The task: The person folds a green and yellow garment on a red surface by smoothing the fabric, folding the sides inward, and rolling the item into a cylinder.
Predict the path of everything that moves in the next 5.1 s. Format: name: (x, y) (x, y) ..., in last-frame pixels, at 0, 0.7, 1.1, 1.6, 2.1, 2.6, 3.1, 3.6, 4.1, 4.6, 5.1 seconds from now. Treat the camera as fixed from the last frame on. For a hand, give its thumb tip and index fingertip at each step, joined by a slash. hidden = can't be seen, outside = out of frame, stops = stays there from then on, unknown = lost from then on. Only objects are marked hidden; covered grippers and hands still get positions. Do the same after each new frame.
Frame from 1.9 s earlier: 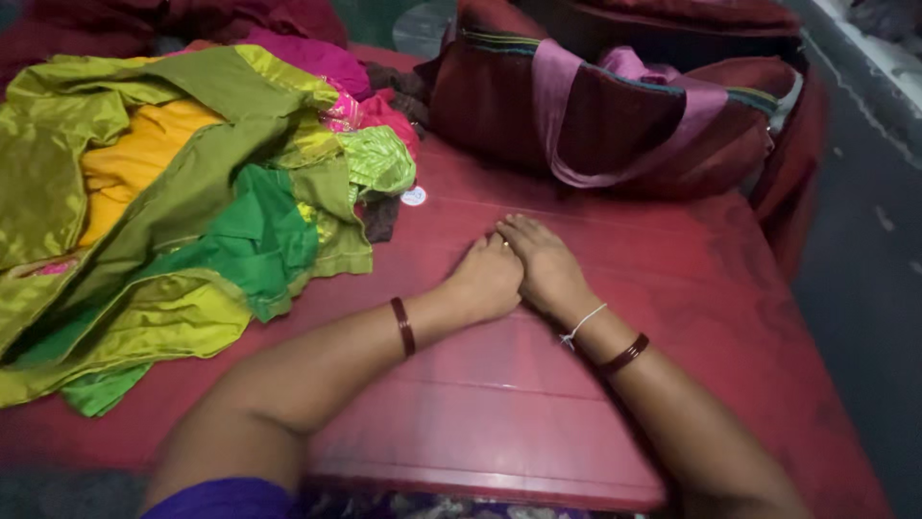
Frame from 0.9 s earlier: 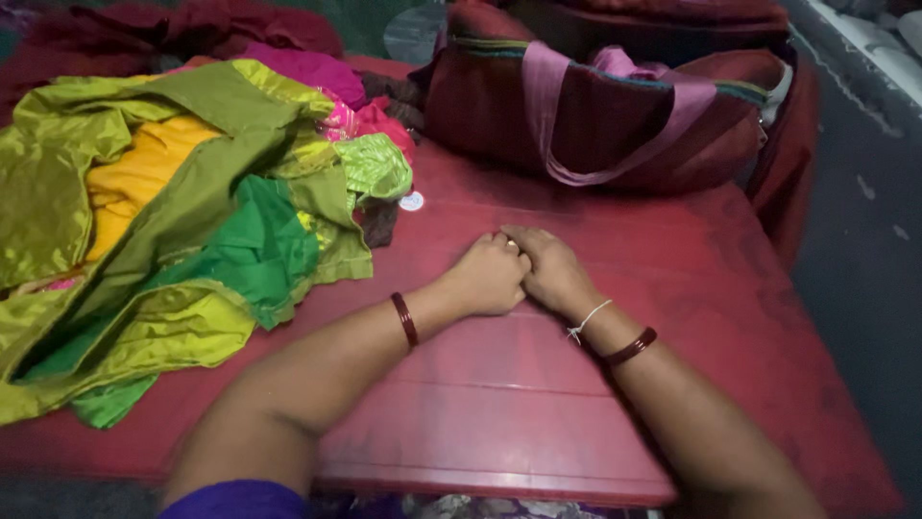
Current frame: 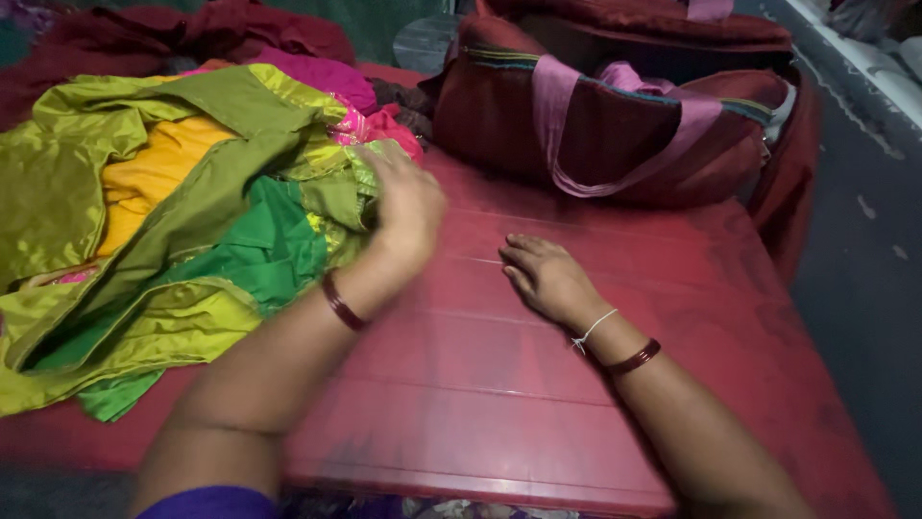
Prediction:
lime green satin blouse: (202, 221) (309, 197) (292, 278) (308, 282) (429, 243) (439, 245) (463, 293) (465, 299) (474, 309) (494, 319) (548, 346)
left hand: (417, 198)/(403, 173) (543, 329)/(585, 323) (559, 487)/outside (557, 456)/(593, 443) (519, 299)/(522, 312) (516, 292)/(506, 305) (469, 252)/(458, 251) (466, 181)/(441, 131) (454, 206)/(443, 144) (500, 249)/(499, 222) (515, 294)/(494, 269)
right hand: (508, 270)/(504, 249) (522, 278)/(526, 233) (485, 305)/(477, 251) (537, 267)/(528, 249) (574, 316)/(593, 327) (556, 265)/(555, 251) (617, 236)/(627, 244) (541, 307)/(522, 289) (569, 254)/(576, 232) (581, 230)/(591, 222) (770, 184)/(762, 174)

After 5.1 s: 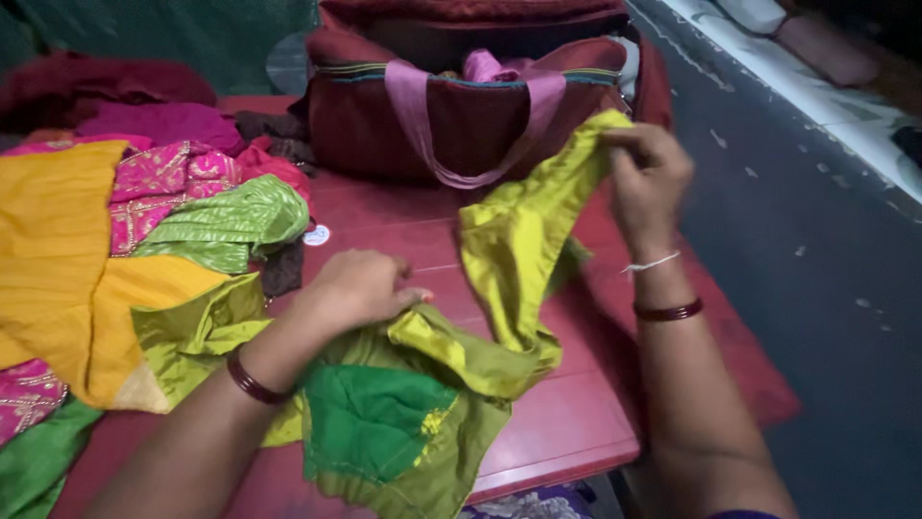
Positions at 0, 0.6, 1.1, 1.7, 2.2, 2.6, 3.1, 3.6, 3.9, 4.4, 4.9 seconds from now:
lime green satin blouse: (439, 349) (454, 349) (456, 284) (455, 297) (443, 316) (423, 264) (445, 276) (439, 251) (479, 269) (471, 267) (456, 284)
left hand: (424, 299)/(401, 279) (362, 295)/(372, 297) (393, 265)/(379, 206) (359, 274)/(398, 249) (303, 291)/(302, 242) (299, 176)/(281, 111) (304, 238)/(296, 202) (258, 157)/(241, 117) (353, 206)/(354, 200) (342, 233)/(344, 232) (326, 238)/(325, 233)
right hand: (619, 144)/(610, 136) (783, 117)/(797, 116) (521, 224)/(501, 204) (524, 299)/(519, 291) (535, 236)/(511, 212) (441, 324)/(414, 314) (394, 467)/(354, 412) (505, 240)/(491, 231) (553, 224)/(561, 215) (495, 264)/(492, 246) (523, 269)/(514, 261)

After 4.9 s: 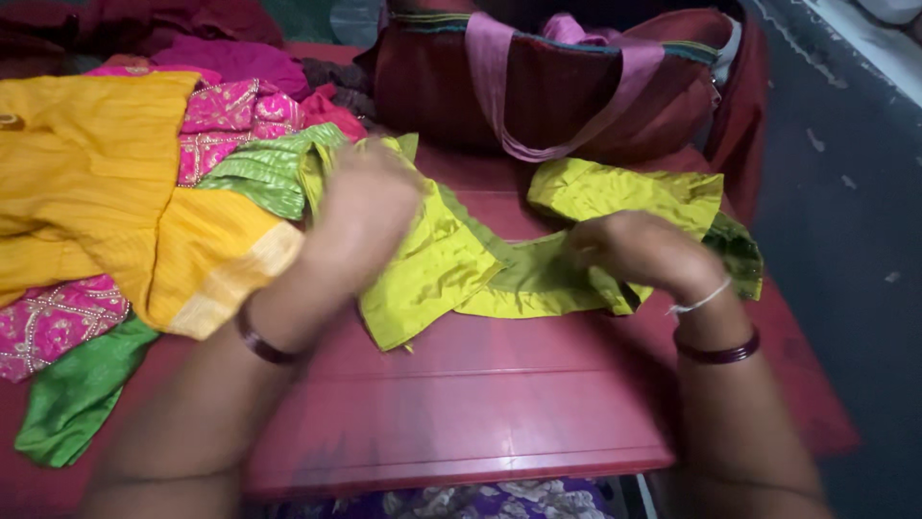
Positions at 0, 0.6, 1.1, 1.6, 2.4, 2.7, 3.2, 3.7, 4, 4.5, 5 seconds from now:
lime green satin blouse: (511, 267) (523, 280) (523, 304) (512, 308) (522, 289) (533, 283) (532, 271) (562, 253) (608, 272) (553, 310) (516, 339)
left hand: (387, 203)/(386, 198) (474, 315)/(484, 318) (477, 355)/(475, 345) (501, 229)/(507, 191) (520, 121)/(516, 44) (506, 109)/(512, 62) (521, 84)/(506, 87) (525, 72)/(512, 67) (593, 197)/(594, 97) (553, 198)/(568, 129) (553, 322)/(634, 282)
right hand: (584, 260)/(574, 251) (623, 224)/(630, 205) (617, 241)/(641, 170) (541, 262)/(548, 191) (641, 151)/(632, 138) (687, 91)/(687, 75) (692, 181)/(700, 130) (870, 124)/(865, 99) (817, 207)/(839, 145) (667, 186)/(678, 117) (668, 195)/(675, 136)

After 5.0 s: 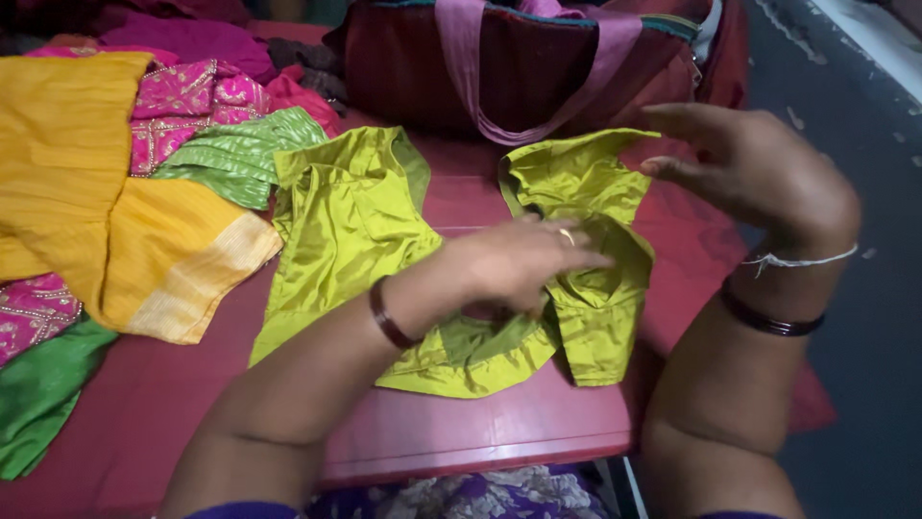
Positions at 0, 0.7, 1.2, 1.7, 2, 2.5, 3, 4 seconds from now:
lime green satin blouse: (497, 324) (467, 255) (465, 242) (445, 239) (442, 240) (444, 254) (483, 259) (490, 266)
left hand: (534, 306)/(614, 263) (483, 195)/(492, 192) (439, 185)/(459, 172) (439, 188)/(451, 183) (436, 189)/(450, 184) (446, 190)/(456, 186) (456, 222)/(456, 216) (477, 221)/(472, 188)
right hand: (645, 173)/(650, 112) (608, 187)/(600, 133) (571, 215)/(548, 176) (488, 281)/(493, 241) (490, 245)/(484, 231) (571, 190)/(550, 148) (616, 184)/(592, 140) (628, 196)/(596, 152)

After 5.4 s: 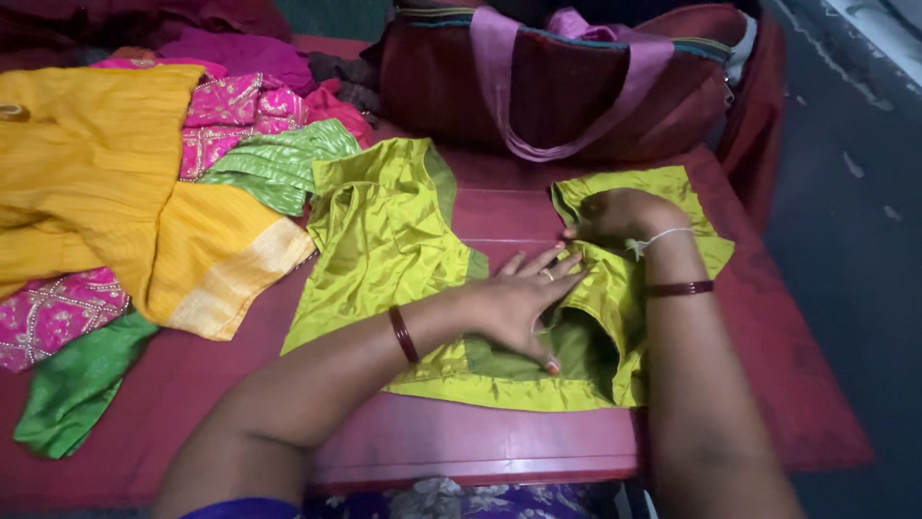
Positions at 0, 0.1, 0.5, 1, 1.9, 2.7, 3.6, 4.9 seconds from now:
lime green satin blouse: (497, 296) (491, 293) (494, 287) (510, 281) (464, 264) (491, 316) (502, 313) (474, 306)
left hand: (551, 373)/(582, 268) (561, 351)/(575, 268) (558, 288)/(571, 276) (513, 323)/(513, 325) (536, 357)/(530, 362) (447, 212)/(448, 212) (489, 249)/(515, 230) (440, 124)/(452, 103)
right hand: (567, 236)/(581, 215) (565, 230)/(579, 218) (588, 168)/(603, 163) (643, 200)/(647, 179) (630, 197)/(621, 192) (631, 205)/(625, 198) (534, 189)/(529, 181) (500, 192)/(509, 183)

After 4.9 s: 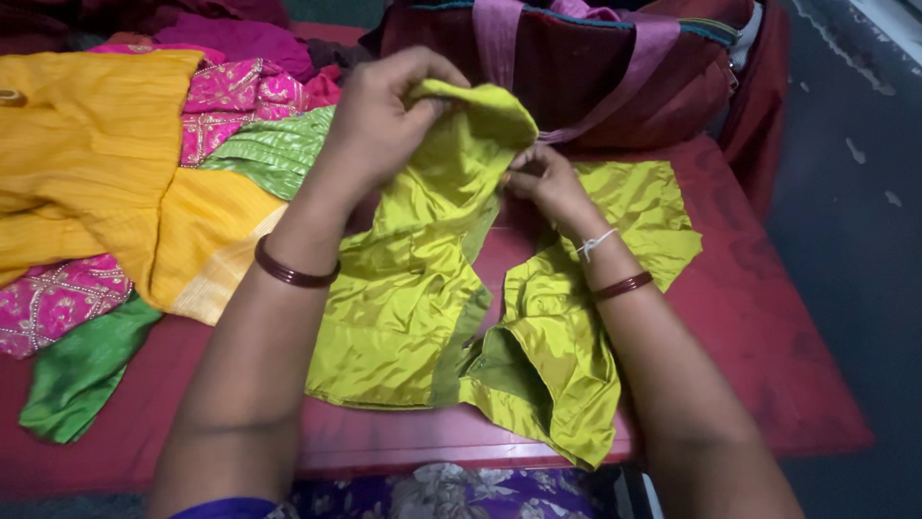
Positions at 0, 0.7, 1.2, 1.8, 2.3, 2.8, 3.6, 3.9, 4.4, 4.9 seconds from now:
lime green satin blouse: (475, 288) (483, 275) (485, 275) (498, 281) (499, 290) (499, 293) (498, 231) (502, 241) (503, 251) (493, 248)
left hand: (441, 101)/(454, 80) (390, 107)/(390, 74) (374, 130)/(382, 128) (503, 126)/(503, 102) (468, 109)/(454, 101) (445, 101)/(435, 96) (478, 24)/outside (530, 68)/outside (529, 97)/(553, 8) (522, 107)/(538, 43)
right hand: (503, 174)/(512, 165) (533, 154)/(527, 143) (533, 162)/(523, 151) (521, 143)/(520, 110) (541, 177)/(541, 168) (594, 179)/(598, 165) (593, 78)/(615, 80) (548, 93)/(570, 100) (559, 90)/(571, 94) (552, 113)/(544, 87)

